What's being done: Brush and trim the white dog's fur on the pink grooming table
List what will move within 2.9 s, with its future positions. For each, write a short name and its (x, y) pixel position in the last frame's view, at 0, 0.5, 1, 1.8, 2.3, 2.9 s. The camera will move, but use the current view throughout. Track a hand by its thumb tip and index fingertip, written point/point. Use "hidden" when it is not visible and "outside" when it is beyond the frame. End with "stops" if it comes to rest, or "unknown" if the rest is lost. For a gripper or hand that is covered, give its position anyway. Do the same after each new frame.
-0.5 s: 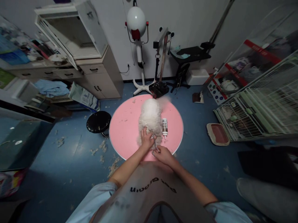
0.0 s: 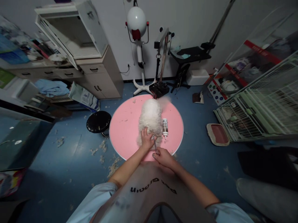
right hand: (155, 154)/(155, 155) (155, 153)/(155, 155) (154, 154)/(155, 155) (153, 149)/(154, 148) (157, 155)/(157, 155) (157, 155)/(158, 155)

